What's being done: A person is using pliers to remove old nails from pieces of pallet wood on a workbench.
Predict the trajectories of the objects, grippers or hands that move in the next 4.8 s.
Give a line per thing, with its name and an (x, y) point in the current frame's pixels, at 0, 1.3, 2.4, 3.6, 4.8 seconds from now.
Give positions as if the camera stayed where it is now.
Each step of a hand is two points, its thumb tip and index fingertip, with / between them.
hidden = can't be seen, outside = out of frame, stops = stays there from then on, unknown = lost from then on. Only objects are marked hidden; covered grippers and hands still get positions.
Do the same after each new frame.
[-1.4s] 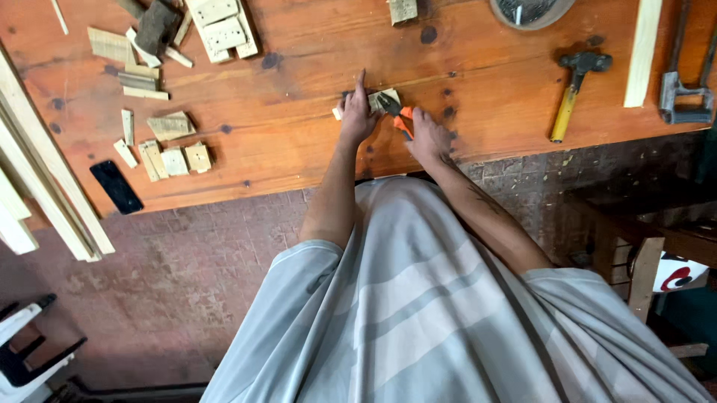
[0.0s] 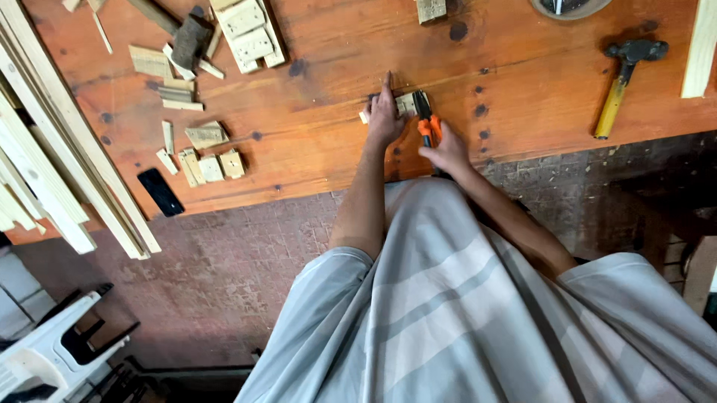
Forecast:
orange-handled pliers: (427, 123) (529, 78) (493, 122) (410, 119) (411, 121)
small square wood block: (365, 116) (342, 115) (244, 125) (249, 129) (249, 129)
left hand: (413, 114)/(386, 72) (350, 125)/(331, 112) (252, 124)/(237, 132) (389, 116)/(381, 89) (394, 114)/(387, 104)
right hand: (422, 150)/(436, 132) (538, 83)/(530, 81) (458, 136)/(501, 135) (404, 152)/(429, 125) (413, 152)/(428, 127)

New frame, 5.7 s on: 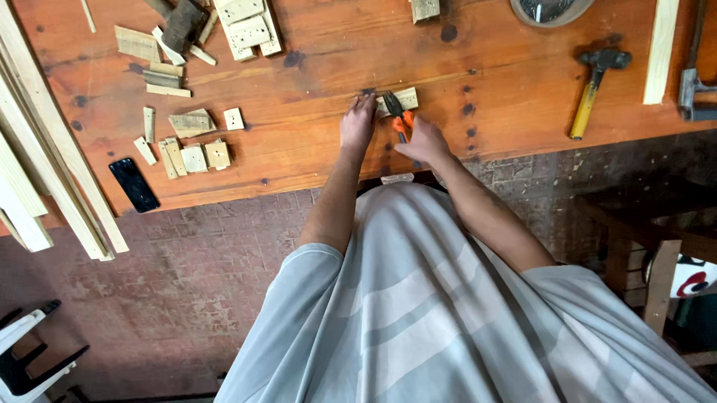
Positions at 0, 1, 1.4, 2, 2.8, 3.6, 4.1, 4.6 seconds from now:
orange-handled pliers: (400, 118) (403, 122) (523, 46) (470, 78) (385, 120) stops
left hand: (380, 114)/(375, 95) (377, 114)/(374, 96) (384, 123)/(374, 98) (361, 128)/(346, 114) (365, 118)/(359, 104) (369, 114)/(365, 102) (368, 113)/(363, 100) (368, 110)/(358, 97)
right hand: (402, 146)/(417, 124) (416, 145)/(425, 124) (507, 57)/(521, 52) (454, 92)/(468, 86) (378, 147)/(403, 129) (388, 149)/(397, 130) (389, 146)/(401, 126) (385, 152)/(399, 133)

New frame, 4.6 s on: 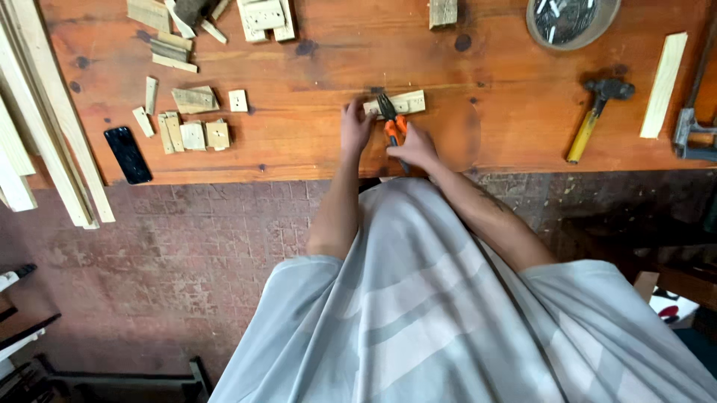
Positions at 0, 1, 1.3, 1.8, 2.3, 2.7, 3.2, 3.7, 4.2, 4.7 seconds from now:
orange-handled pliers: (393, 123) (572, 43) (596, 16) (560, 34) (517, 116) (499, 132) (494, 133) (495, 135) (494, 132) (503, 121)
short rectangular wood board: (400, 104) (392, 105) (392, 105) (392, 105) (392, 105) (401, 71) outside outside stops
narrow wood strip with nail holes: (382, 107) (298, 130) (299, 143) (238, 94) stops
chunky nailed pallet wood piece: hidden hidden hidden hidden hidden hidden outside outside outside (386, 48)
left hand: (376, 111)/(367, 96) (303, 124)/(304, 132) (303, 150)/(298, 150) (237, 105)/(233, 99) (298, 94)/(291, 78) (386, 101)/(380, 75) outside outside outside (375, 78)/(355, 48)
right hand: (388, 154)/(403, 137) (561, 55)/(558, 61) (583, 22)/(577, 30) (550, 33)/(550, 54) (507, 112)/(510, 133) (477, 133)/(495, 148) (480, 131)/(499, 148) (477, 134)/(495, 151) (475, 132)/(502, 147) (476, 127)/(509, 136)

